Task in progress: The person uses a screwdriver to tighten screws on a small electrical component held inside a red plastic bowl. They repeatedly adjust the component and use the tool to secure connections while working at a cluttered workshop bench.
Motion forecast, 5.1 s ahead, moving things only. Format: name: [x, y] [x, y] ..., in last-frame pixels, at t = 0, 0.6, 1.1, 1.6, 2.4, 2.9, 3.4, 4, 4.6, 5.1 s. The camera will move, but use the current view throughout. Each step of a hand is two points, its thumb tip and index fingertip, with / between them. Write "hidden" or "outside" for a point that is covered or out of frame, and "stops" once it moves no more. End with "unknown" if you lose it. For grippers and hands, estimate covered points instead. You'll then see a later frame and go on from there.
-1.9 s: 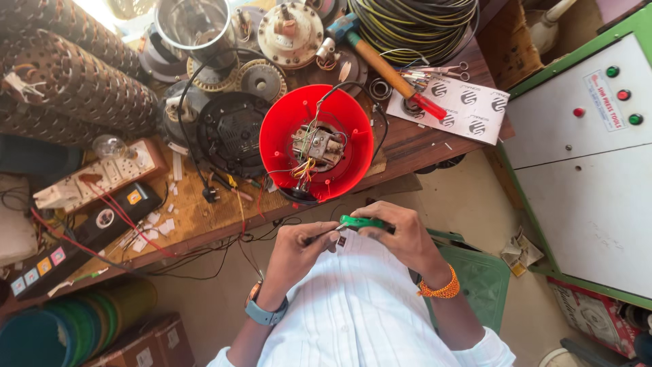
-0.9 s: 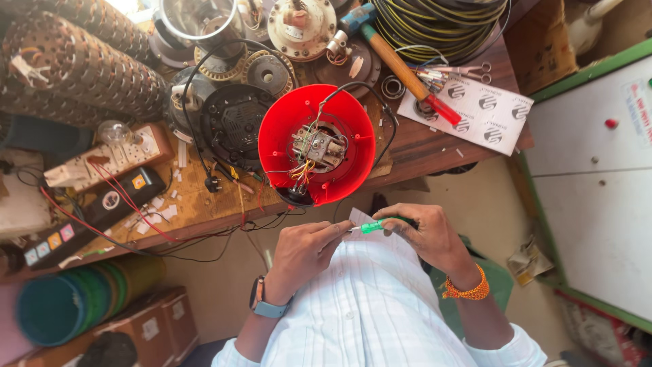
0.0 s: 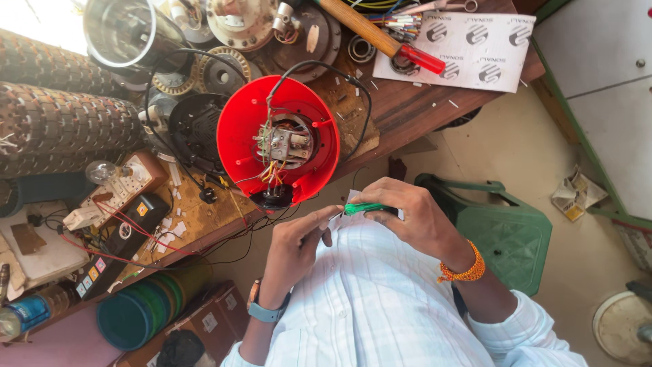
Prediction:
green screwdriver handle: [364, 208] [360, 208] [212, 293] [221, 189] [191, 169] stops
thin metal screwdriver shaft: [335, 217] [304, 213] hidden hidden hidden hidden hidden hidden hidden [210, 165]
pliers with pink and black handles: [218, 180] [218, 180] [218, 180] [218, 180] [218, 180] [218, 180] [218, 180] [218, 180] [197, 193] [177, 231]
left hand: [321, 229]/[339, 205] [308, 219]/[313, 207] [178, 314]/[199, 302] [212, 194]/[218, 202] [245, 189]/[245, 184] [236, 180]/[230, 163] [189, 187]/[184, 174] [230, 219]/[207, 213] [217, 200]/[227, 203] [222, 252]/[237, 261]
right hand: [367, 216]/[354, 198] [357, 211]/[345, 204] [307, 186]/[303, 171] [405, 187]/[402, 185] [383, 202]/[380, 201] unknown

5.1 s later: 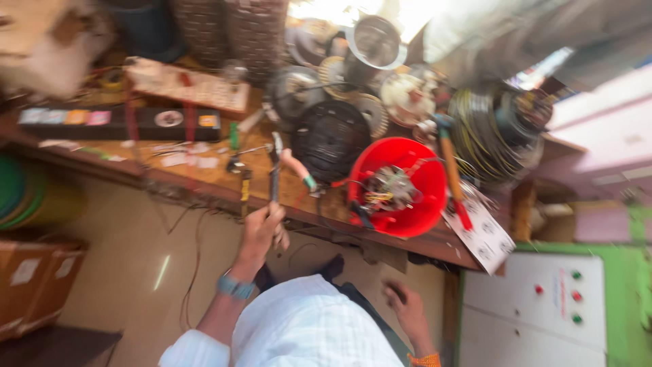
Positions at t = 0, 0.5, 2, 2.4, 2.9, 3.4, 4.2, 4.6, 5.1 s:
pliers with pink and black handles: [282, 168] [507, 218] [586, 245] [512, 243] [492, 226] [497, 196] [505, 191] stops
left hand: [281, 210]/[279, 226] [358, 262]/[352, 275] [455, 263]/[466, 260] [460, 223]/[463, 208] [360, 198]/[369, 190] [351, 207]/[346, 183] [370, 208]/[364, 185] [388, 195]/[384, 173] [379, 202]/[374, 179]
right hand: [376, 289]/[377, 275] [400, 295]/[401, 278] [465, 308]/[481, 238] [492, 295]/[466, 260] [502, 273]/[488, 237] [499, 251]/[477, 206] [489, 244]/[492, 201] [490, 235]/[492, 200] [480, 246]/[483, 204]

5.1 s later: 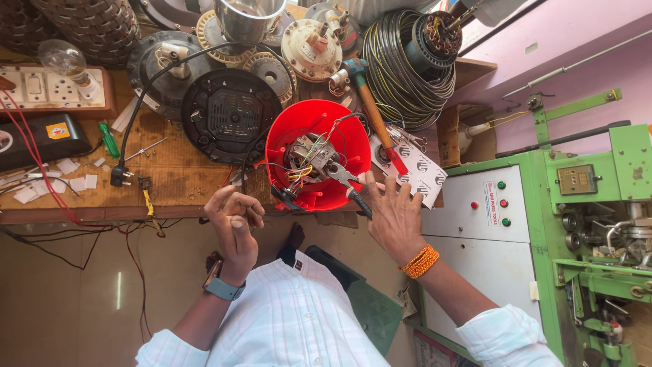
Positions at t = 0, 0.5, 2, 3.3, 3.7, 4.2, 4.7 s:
pliers with pink and black handles: [354, 185] [357, 184] [354, 184] [365, 168] [377, 145] [364, 177] [351, 209]
red bowl-shaped housing with motor and cord: [318, 155] [318, 155] [318, 155] [318, 155] [318, 155] [286, 172] [283, 172]
left hand: [236, 221]/[232, 188] [253, 231]/[247, 197] [283, 248]/[279, 220] [218, 175]/[225, 176] [245, 191]/[229, 185] [275, 217]/[250, 210] [257, 218]/[235, 199]
right hand: [379, 214]/[371, 171] [384, 213]/[370, 168] [382, 211]/[370, 172] [364, 190]/[378, 170] [380, 143]/[376, 137] [263, 123]/[265, 114] [277, 115]/[277, 115]

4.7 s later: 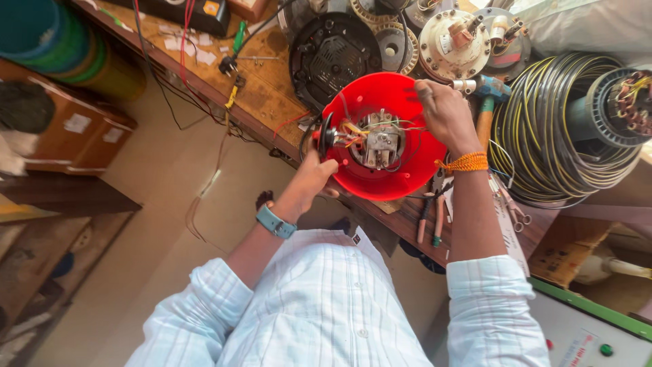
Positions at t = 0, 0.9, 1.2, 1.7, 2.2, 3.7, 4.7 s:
red bowl-shaped housing with motor and cord: [384, 137] [392, 130] [394, 127] [394, 131] [392, 154] [414, 160] [407, 157]
left hand: [335, 161]/[326, 136] [345, 116]/[344, 88] [351, 115]/[346, 89] [334, 117]/[322, 97] [350, 170]/[355, 155] [357, 170]/[359, 148] [348, 164]/[351, 149]
right hand: [419, 79]/[414, 86] [444, 90]/[446, 104] [446, 87]/[449, 107] [445, 95]/[437, 106] [446, 125]/[448, 125] [467, 159]/[469, 149] [472, 148]/[466, 157]

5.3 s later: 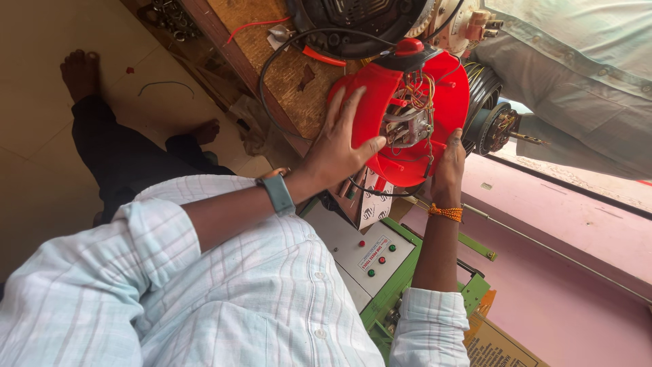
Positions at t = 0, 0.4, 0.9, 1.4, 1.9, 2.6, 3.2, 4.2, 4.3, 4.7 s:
red bowl-shaped housing with motor and cord: [403, 118] [411, 127] [420, 116] [416, 114] [420, 115] [423, 115] [417, 115] stops
left hand: [383, 142]/[362, 84] [387, 138]/[403, 92] [389, 130]/[391, 106] [390, 132]/[388, 107] [391, 133]/[390, 107] [392, 134]/[392, 104] [390, 132]/[391, 105] [390, 136]/[389, 108] [390, 135]/[389, 108] [385, 132]/[391, 109]
right hand: [460, 132]/[434, 133] [463, 122]/[445, 122] [415, 145]/[419, 138] [403, 148]/[406, 139] [397, 147]/[406, 134] [404, 143]/[407, 139] [422, 145]/[419, 137] [400, 145]/[407, 138] [399, 145]/[406, 140] [404, 144]/[408, 146]

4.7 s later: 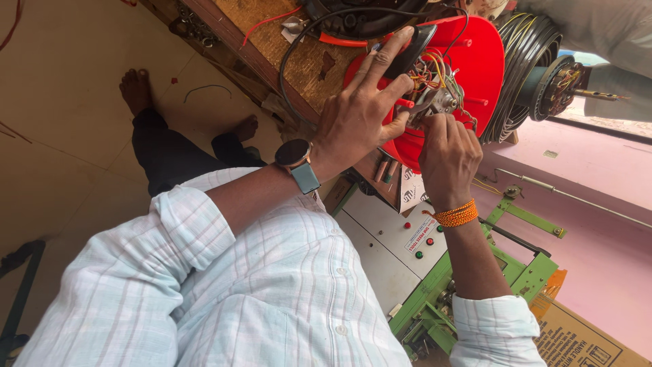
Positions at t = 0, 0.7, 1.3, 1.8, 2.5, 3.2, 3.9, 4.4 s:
red bowl-shaped housing with motor and cord: [436, 94] [425, 94] [430, 93] [429, 96] [431, 97] [436, 114] [406, 105] [415, 112]
left hand: [401, 112]/[405, 87] [403, 113]/[404, 85] [401, 113]/[403, 85] [392, 108]/[403, 85] [403, 117]/[411, 90] [400, 134]/[406, 58] [321, 71]/[322, 80] [328, 78]/[338, 58]
right hand: [425, 123]/[429, 125] [419, 126]/[423, 111] [425, 125]/[422, 120] [426, 120]/[425, 121] [487, 143]/[474, 139] [491, 96]/[488, 73] [477, 111]/[489, 76] [490, 119]/[496, 91]

